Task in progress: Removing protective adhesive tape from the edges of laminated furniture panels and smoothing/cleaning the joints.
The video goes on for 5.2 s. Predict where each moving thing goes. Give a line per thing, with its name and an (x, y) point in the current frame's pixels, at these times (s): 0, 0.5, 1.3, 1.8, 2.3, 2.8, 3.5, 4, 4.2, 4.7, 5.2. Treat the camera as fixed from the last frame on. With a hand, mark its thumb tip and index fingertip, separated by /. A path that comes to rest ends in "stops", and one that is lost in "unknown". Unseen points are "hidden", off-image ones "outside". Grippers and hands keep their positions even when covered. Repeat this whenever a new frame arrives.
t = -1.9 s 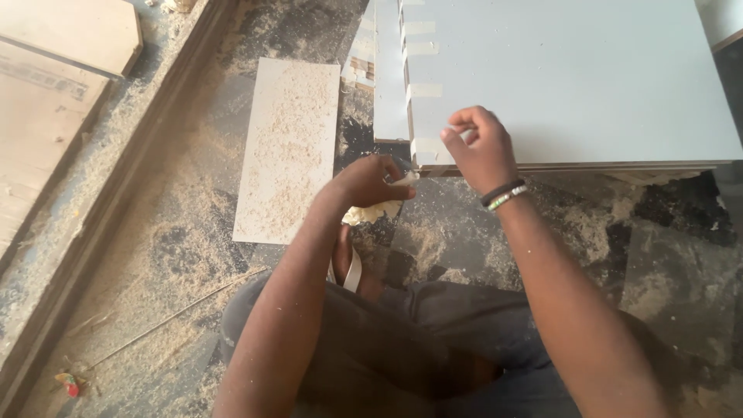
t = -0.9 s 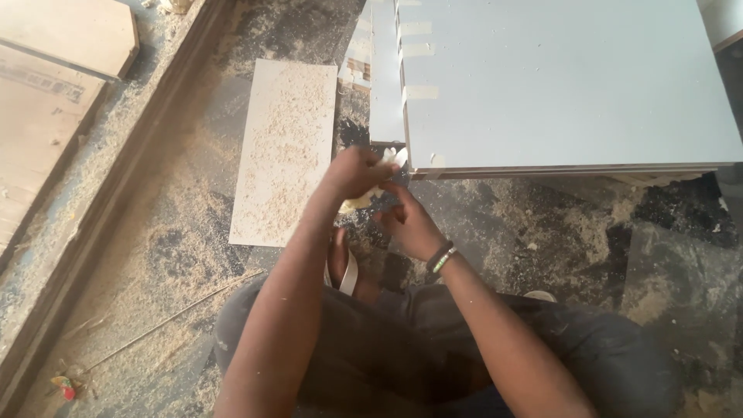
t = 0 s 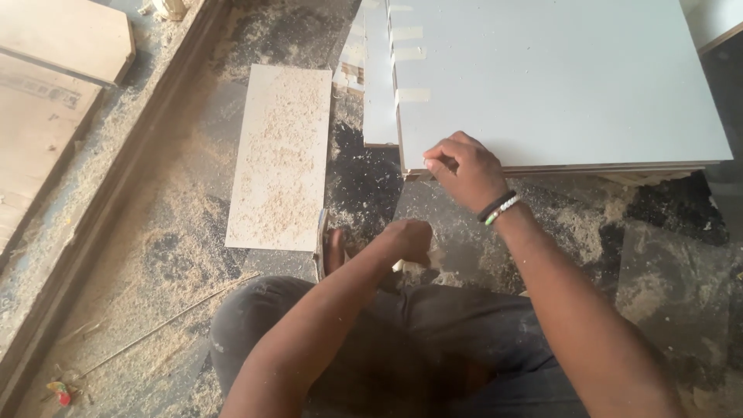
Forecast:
crumpled wad of masking tape: (412, 259) (392, 242) (386, 243) (387, 244) (386, 245) (385, 242) (375, 235) (398, 218) (392, 211) (392, 224) hidden
left hand: (426, 267)/(418, 253) (424, 241)/(420, 224) (417, 240)/(410, 227) (414, 239)/(400, 237) (413, 242)/(399, 237) (415, 238)/(399, 235) (404, 223)/(393, 219) (414, 197)/(409, 201) (406, 191)/(401, 190) (411, 200)/(404, 203) (415, 193)/(405, 190)
right hand: (430, 162)/(428, 156) (425, 156)/(430, 154) (423, 159)/(429, 157) (411, 188)/(418, 154) (411, 177)/(422, 167) (426, 164)/(432, 165) (430, 215)/(428, 212) (407, 234)/(409, 204) (411, 235)/(410, 211) (413, 204)/(420, 188) (414, 186)/(407, 186)

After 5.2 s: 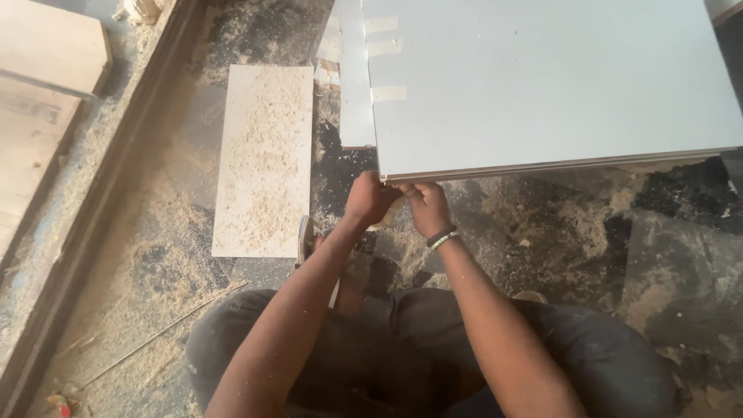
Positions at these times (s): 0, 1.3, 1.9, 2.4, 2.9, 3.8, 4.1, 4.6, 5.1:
large light-grey laminated panel: (548, 74) (548, 74) (548, 74) (548, 74) (548, 74) (548, 74) (532, 69) (529, 99) (532, 120)
crumpled wad of masking tape: hidden (398, 226) (418, 218) (429, 219) (423, 226) (415, 243) (391, 207) (429, 275) (451, 307)
left hand: (403, 190)/(394, 187) (414, 199)/(396, 186) (417, 202)/(426, 208) (430, 212)/(431, 224) (408, 197)/(442, 227) (364, 184)/(366, 175) (333, 152)/(351, 154) (345, 148)/(354, 149) (338, 147)/(366, 158)
right hand: (401, 183)/(395, 183) (418, 197)/(410, 197) (404, 225)/(410, 199) (444, 213)/(431, 194) (422, 220)/(422, 203) (410, 213)/(430, 190) (421, 171)/(399, 173) (450, 240)/(431, 239) (464, 267)/(441, 260)

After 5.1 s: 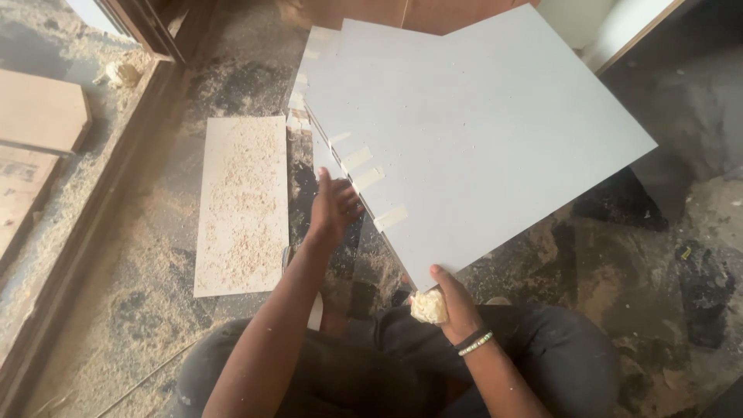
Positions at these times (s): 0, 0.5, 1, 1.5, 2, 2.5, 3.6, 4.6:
large light-grey laminated panel: (474, 137) (473, 135) (469, 139) (474, 144) (485, 139) (481, 134) (467, 139) (472, 115)
crumpled wad of masking tape: (428, 307) (417, 305) (416, 308) (490, 338) (519, 254) (532, 256) (539, 229) (556, 225)
strip of masking tape: (391, 217) (391, 217) (391, 217) (391, 217) (391, 217) (391, 217) (391, 217) (609, 187)
left hand: (317, 173)/(342, 183) (323, 168)/(345, 176) (316, 167)/(334, 169) (327, 161)/(309, 150) (384, 191)/(381, 209) (374, 171)/(377, 176) (369, 211)/(379, 214) (463, 230)/(455, 232)
right hand: (435, 268)/(415, 266) (424, 266)/(403, 269) (422, 270)/(401, 273) (488, 301)/(475, 290) (549, 228)/(526, 228) (540, 224)/(533, 230) (539, 199)/(542, 206) (536, 210)/(526, 199)

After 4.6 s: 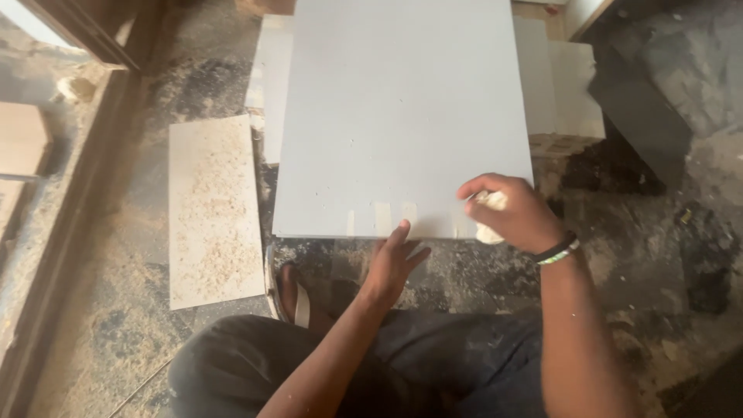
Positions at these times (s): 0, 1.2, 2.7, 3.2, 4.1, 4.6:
large light-grey laminated panel: (403, 102) (424, 113) stops
crumpled wad of masking tape: (491, 217) (499, 213) (492, 300) (471, 277) (419, 275) (409, 261)
strip of masking tape: (462, 218) (468, 199) hidden (429, 317) hidden hidden
strip of masking tape: (409, 215) (409, 215) (409, 215) (409, 215) (409, 215) (423, 194)
left hand: (405, 225)/(405, 224) (439, 213)/(443, 225) (448, 221)/(445, 226) (456, 300)/(459, 254) (419, 240)/(437, 272) (432, 263)/(423, 262)
right hand: (470, 203)/(462, 191) (475, 198)/(479, 181) (456, 277)/(454, 261) (469, 280)/(446, 257) (410, 229)/(416, 182) (422, 192)/(421, 183)

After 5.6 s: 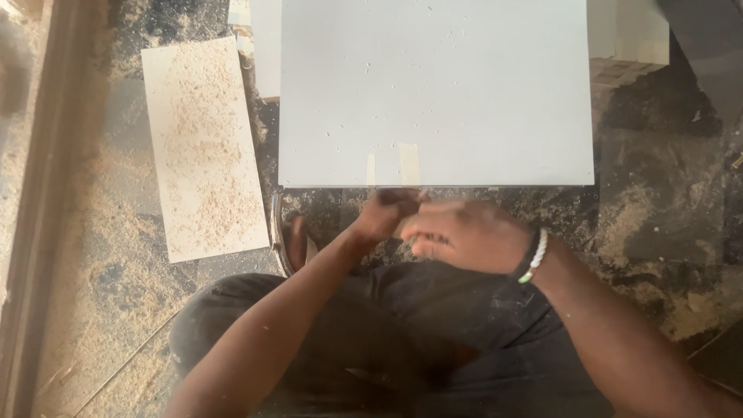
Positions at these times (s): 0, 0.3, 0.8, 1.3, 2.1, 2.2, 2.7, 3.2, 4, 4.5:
crumpled wad of masking tape: hidden hidden hidden (418, 236) (397, 229) (390, 228) (395, 215) hidden hidden (375, 243)
strip of masking tape: (409, 163) (409, 163) (409, 163) (409, 164) (417, 166) (421, 174) hidden hidden hidden hidden
narrow strip of masking tape: (371, 168) (371, 168) (371, 168) (371, 168) (371, 168) (371, 168) (371, 168) (371, 168) (383, 165) (380, 194)
left hand: (419, 208)/(430, 202) (383, 206)/(384, 217) (429, 207)/(410, 234) (439, 226)/(436, 226) (428, 224)/(414, 205) (420, 224)/(407, 205) (404, 189)/(392, 206) (395, 206)/(386, 208) (420, 236)/(417, 201) (395, 250)/(387, 240)
right hand: (414, 252)/(406, 241) (405, 186)/(409, 144) (390, 193)/(391, 147) (388, 194)/(392, 144) (427, 148)/(430, 153) (434, 174)/(443, 183) (405, 281)/(398, 239) (376, 192)/(375, 146) (385, 164)/(389, 155) (395, 231)/(397, 225)

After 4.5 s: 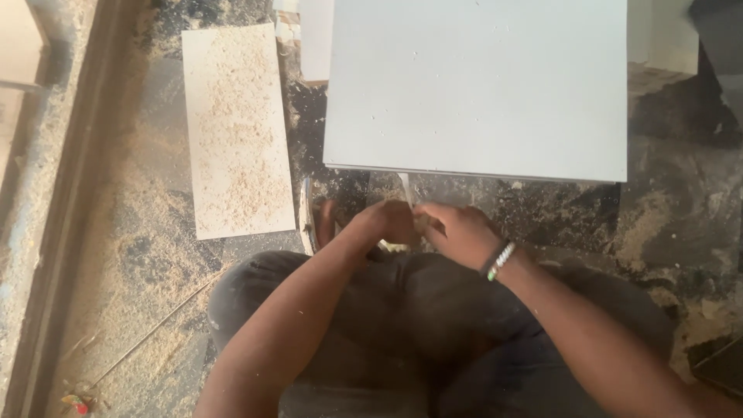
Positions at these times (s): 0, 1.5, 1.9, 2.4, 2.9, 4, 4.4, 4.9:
crumpled wad of masking tape: (395, 239) (414, 208) (417, 215) (426, 226) (411, 230) (460, 216) (447, 211) (331, 124)
left hand: (414, 248)/(406, 237) (426, 223)/(405, 188) (436, 216)/(428, 198) (455, 226)/(453, 194) (428, 237)/(434, 230) (460, 198)/(467, 215) (469, 208)/(474, 199) (349, 110)/(349, 110)
right hand: (419, 228)/(422, 221) (404, 232)/(416, 185) (406, 235)/(419, 228) (438, 238)/(438, 206) (481, 273)/(477, 235) (446, 221)/(434, 189) (472, 221)/(436, 185) (511, 164)/(497, 165)

